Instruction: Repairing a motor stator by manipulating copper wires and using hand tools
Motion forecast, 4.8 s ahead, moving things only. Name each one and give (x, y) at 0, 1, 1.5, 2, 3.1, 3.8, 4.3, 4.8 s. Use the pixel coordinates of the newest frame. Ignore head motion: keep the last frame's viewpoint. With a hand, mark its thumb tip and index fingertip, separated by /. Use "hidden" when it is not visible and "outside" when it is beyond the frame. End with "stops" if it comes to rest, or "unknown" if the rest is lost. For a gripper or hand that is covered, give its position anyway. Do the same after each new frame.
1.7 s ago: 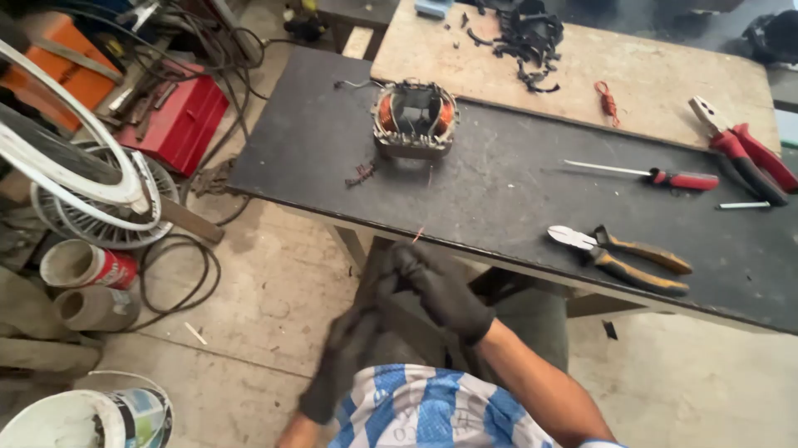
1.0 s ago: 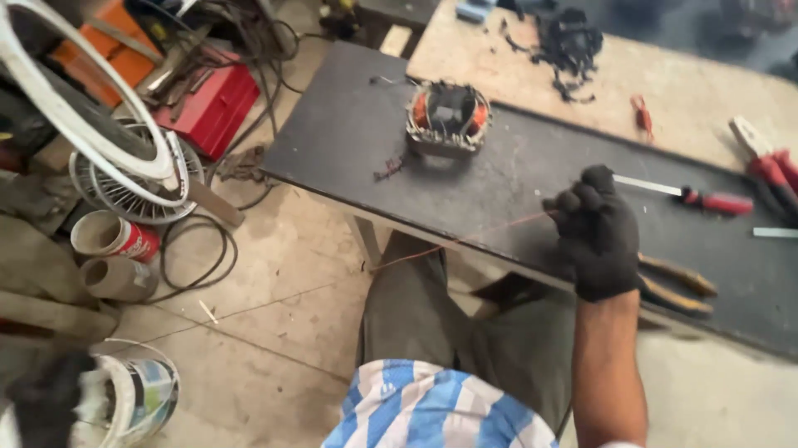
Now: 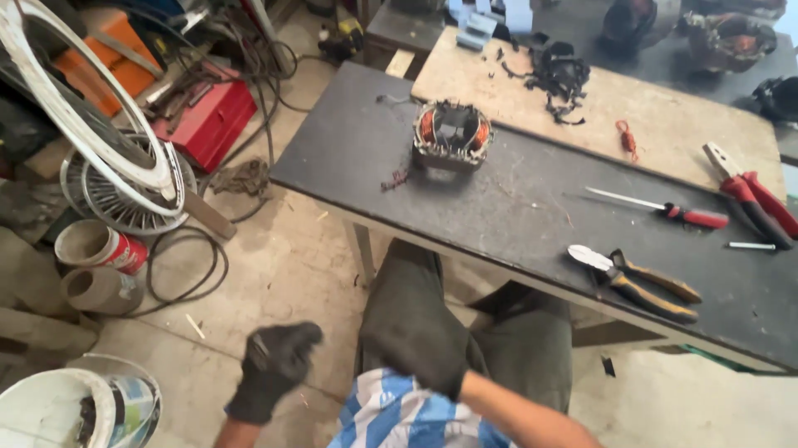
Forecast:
thin copper wire: (337, 345) hidden hidden hidden hidden (439, 310) (428, 333) (439, 336)

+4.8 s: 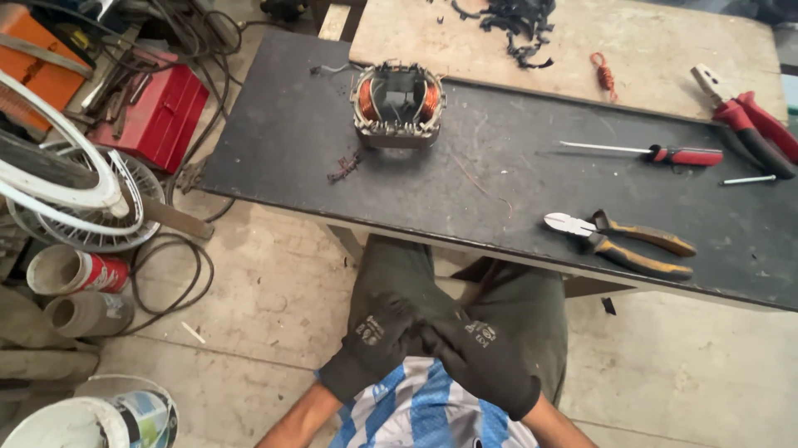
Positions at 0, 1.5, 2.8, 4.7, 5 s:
thin copper wire: (418, 329) (429, 336) (426, 330) (403, 311) (403, 317)
left hand: (404, 330)/(416, 310) (419, 345)/(433, 330) (416, 343)/(436, 316) (385, 280)/(396, 311) (390, 278)/(402, 269)
right hand: (434, 338)/(432, 334) (443, 334)/(429, 317) (444, 341)/(432, 307) (425, 346)/(415, 333) (420, 333)/(428, 359)

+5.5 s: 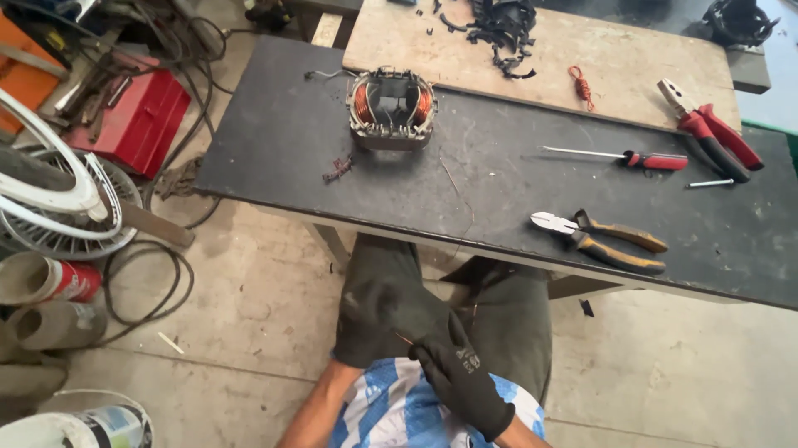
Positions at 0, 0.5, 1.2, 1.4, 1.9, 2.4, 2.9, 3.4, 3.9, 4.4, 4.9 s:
thin copper wire: (404, 339) (404, 335) (398, 323) (406, 329) (420, 335) (398, 321) (352, 302) (402, 322) (397, 330) (402, 335) (398, 299)
left hand: (385, 295)/(393, 299) (425, 338)/(426, 331) (384, 291)/(399, 311) (386, 288)/(383, 301) (423, 341)/(421, 329) (383, 309)/(377, 297) (330, 273)/(354, 293) (410, 323)/(411, 302) (385, 316)/(382, 308) (395, 302)/(404, 312) (419, 298)/(410, 309)
right hand: (419, 355)/(414, 358) (435, 341)/(432, 334) (417, 340)/(412, 366) (406, 342)/(408, 375) (433, 340)/(433, 343) (414, 341)/(423, 365) (414, 348)/(414, 357) (429, 333)/(417, 339) (429, 340)/(433, 360) (413, 347)/(426, 367) (412, 340)/(413, 368)

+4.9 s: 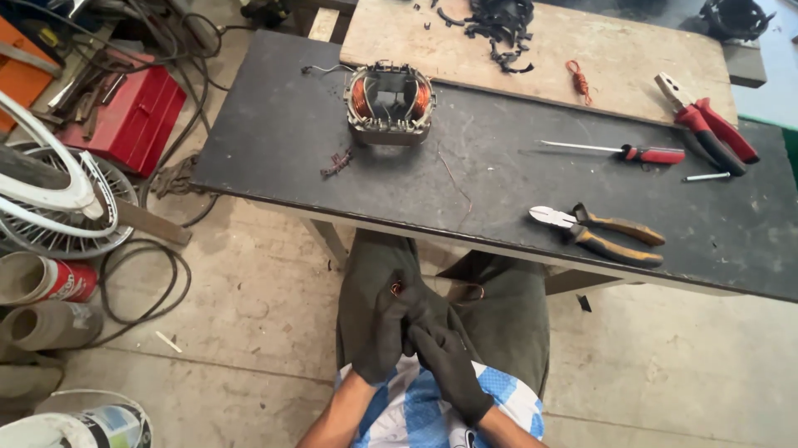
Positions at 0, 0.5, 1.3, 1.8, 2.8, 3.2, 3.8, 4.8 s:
thin copper wire: (397, 290) (401, 292) (382, 324) (354, 298) (406, 320) (391, 316) (434, 330) (379, 268)
left hand: (418, 289)/(408, 300) (416, 298)/(416, 283) (324, 256)/(349, 292) (326, 255)/(344, 289) (383, 317)/(385, 305) (363, 270)/(369, 298) (429, 330)/(431, 314) (392, 261)/(396, 240)
right hand: (410, 330)/(412, 358) (418, 321)/(432, 349) (411, 353)/(407, 356) (423, 349)/(419, 346) (446, 333)/(442, 329) (415, 332)/(411, 340) (435, 340)/(434, 326) (438, 331)/(440, 326)

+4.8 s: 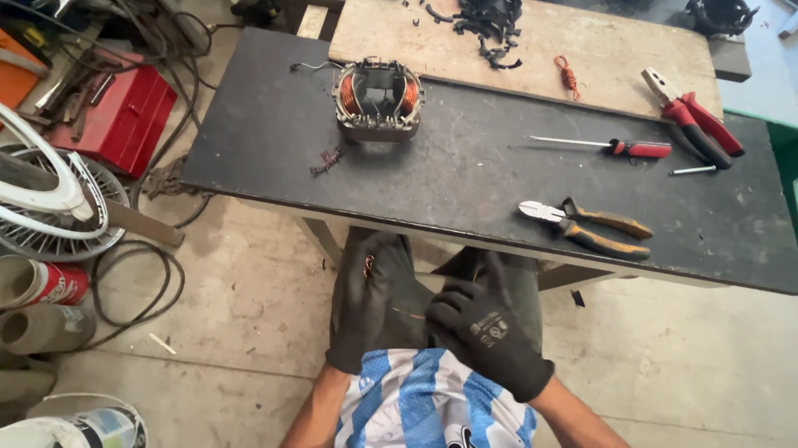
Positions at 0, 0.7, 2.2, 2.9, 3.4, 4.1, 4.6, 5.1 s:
thin copper wire: (370, 266) (417, 314) (444, 311) (442, 312) (437, 318) (449, 335) (493, 363) (487, 320)
left hand: (383, 259)/(388, 238) (415, 310)/(411, 282) (448, 309)/(464, 315) (436, 302)/(453, 287) (432, 289)/(444, 310) (431, 351)/(408, 318) (471, 340)/(465, 350) (456, 316)/(469, 320)
right hand: (431, 328)/(432, 323) (446, 318)/(443, 291) (455, 305)/(480, 353) (450, 341)/(447, 339) (453, 336)/(454, 356) (461, 362)/(482, 378) (501, 375)/(504, 396) (501, 330)/(489, 316)

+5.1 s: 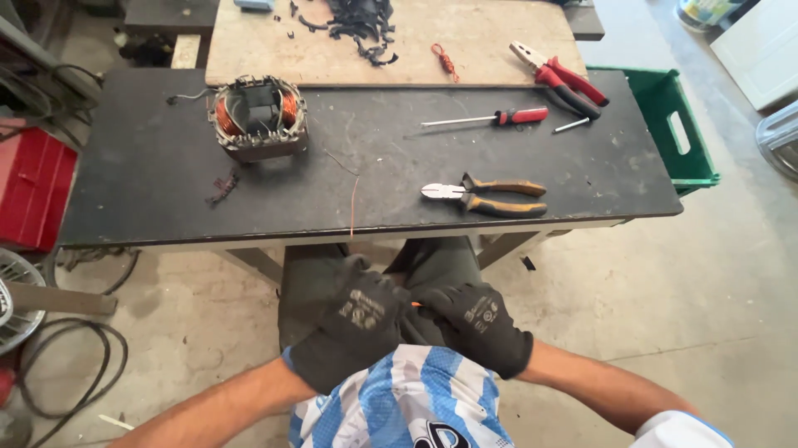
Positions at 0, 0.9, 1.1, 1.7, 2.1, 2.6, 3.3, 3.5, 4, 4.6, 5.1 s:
thin copper wire: (415, 305) (422, 298) (420, 288) (423, 290) (411, 322) (370, 327) (357, 231) (351, 181) (365, 314) (375, 242) (356, 224)
motor stator with copper windings: (258, 118) (258, 118) (258, 118) (258, 118) (258, 118) (258, 118) (258, 118) (258, 118) (249, 126) (245, 140) (246, 151)
left hand: (384, 309)/(398, 309) (384, 295)/(401, 285) (408, 282)/(394, 300) (396, 295)/(401, 263) (378, 280)/(395, 292) (336, 258)/(369, 256) (348, 240)/(352, 235) (334, 246)/(345, 230) (322, 237)/(340, 230) (352, 286)/(366, 268) (340, 297)/(352, 277)
right hand: (431, 311)/(417, 301) (457, 310)/(422, 298) (439, 285)/(450, 286) (453, 304)/(453, 332) (433, 331)/(413, 320) (414, 292)/(388, 303) (381, 229)/(354, 232) (376, 197)/(368, 215) (417, 259)/(398, 278) (416, 245)/(419, 259) (391, 246)/(381, 241)

